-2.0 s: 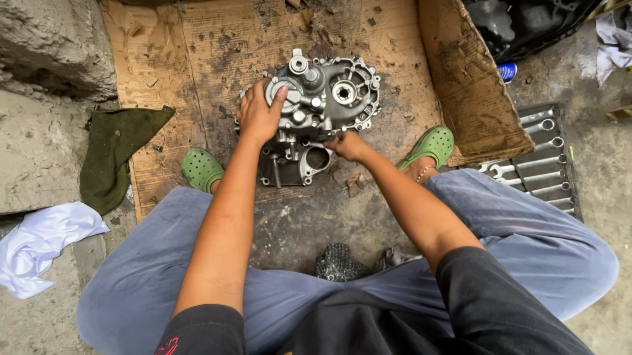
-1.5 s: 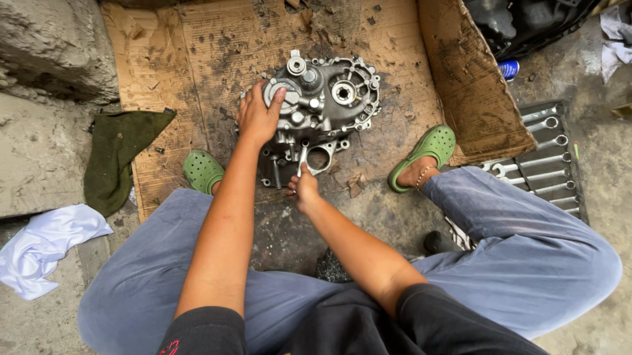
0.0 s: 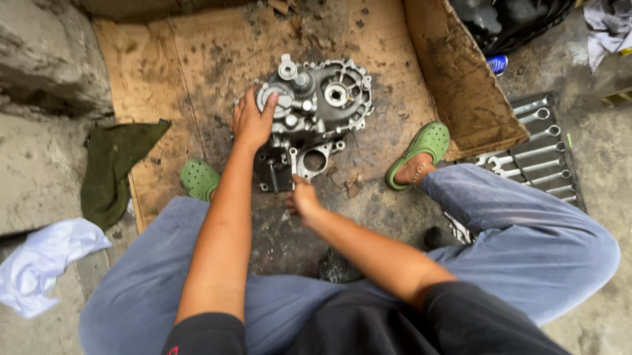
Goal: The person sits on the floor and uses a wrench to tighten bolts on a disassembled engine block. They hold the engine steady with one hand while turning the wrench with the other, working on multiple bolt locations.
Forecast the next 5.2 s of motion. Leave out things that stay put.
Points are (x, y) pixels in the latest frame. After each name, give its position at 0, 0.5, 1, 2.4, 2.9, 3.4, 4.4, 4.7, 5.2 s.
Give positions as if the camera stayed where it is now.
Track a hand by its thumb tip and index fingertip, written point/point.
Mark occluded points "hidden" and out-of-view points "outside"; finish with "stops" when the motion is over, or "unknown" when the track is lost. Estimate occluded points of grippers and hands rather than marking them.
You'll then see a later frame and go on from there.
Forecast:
silver combination wrench: (294, 171) (318, 150) (319, 148) (319, 147) (317, 146) (317, 151) (316, 151) (317, 146) (298, 165)
left hand: (280, 91)/(258, 79) (282, 92)/(259, 81) (282, 92)/(258, 82) (281, 91)/(259, 82) (279, 90)/(243, 66) (277, 95)/(254, 88) (275, 91)/(254, 81) stops
right hand: (294, 166)/(288, 173) (311, 147)/(324, 155) (312, 149)/(326, 154) (311, 147)/(329, 153) (312, 146)/(328, 149) (313, 148)/(328, 150) (312, 147)/(323, 152) (310, 147)/(322, 150) (297, 159)/(293, 167)

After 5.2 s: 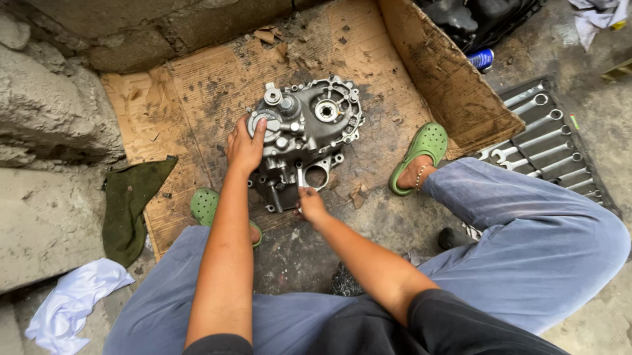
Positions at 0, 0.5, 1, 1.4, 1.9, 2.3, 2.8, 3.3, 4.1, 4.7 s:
silver combination wrench: (300, 181) (322, 180) (314, 160) (315, 161) (315, 165) (292, 185) (319, 166) (316, 172) (317, 168) (308, 181)
right hand: (298, 176)/(295, 184) (324, 181)/(331, 181) (312, 161)/(327, 160) (313, 162)/(328, 158) (312, 166)/(327, 167) (292, 182)/(285, 193) (319, 165)/(332, 163) (312, 173)/(321, 176) (316, 166)/(328, 166) (306, 173)/(305, 181)

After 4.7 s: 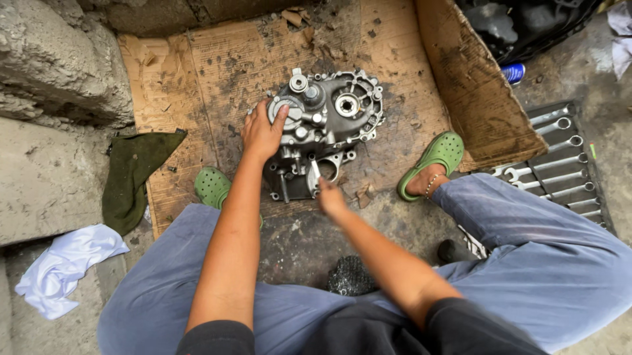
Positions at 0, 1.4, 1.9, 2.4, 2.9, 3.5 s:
silver combination wrench: (317, 174) (328, 153) (328, 153) (326, 168) (310, 172) (327, 155)
right hand: (317, 165)/(313, 173) (324, 153)/(339, 147) (325, 155)/(344, 151) (319, 163)/(334, 175) (313, 169)/(303, 177) (324, 156)/(340, 156)

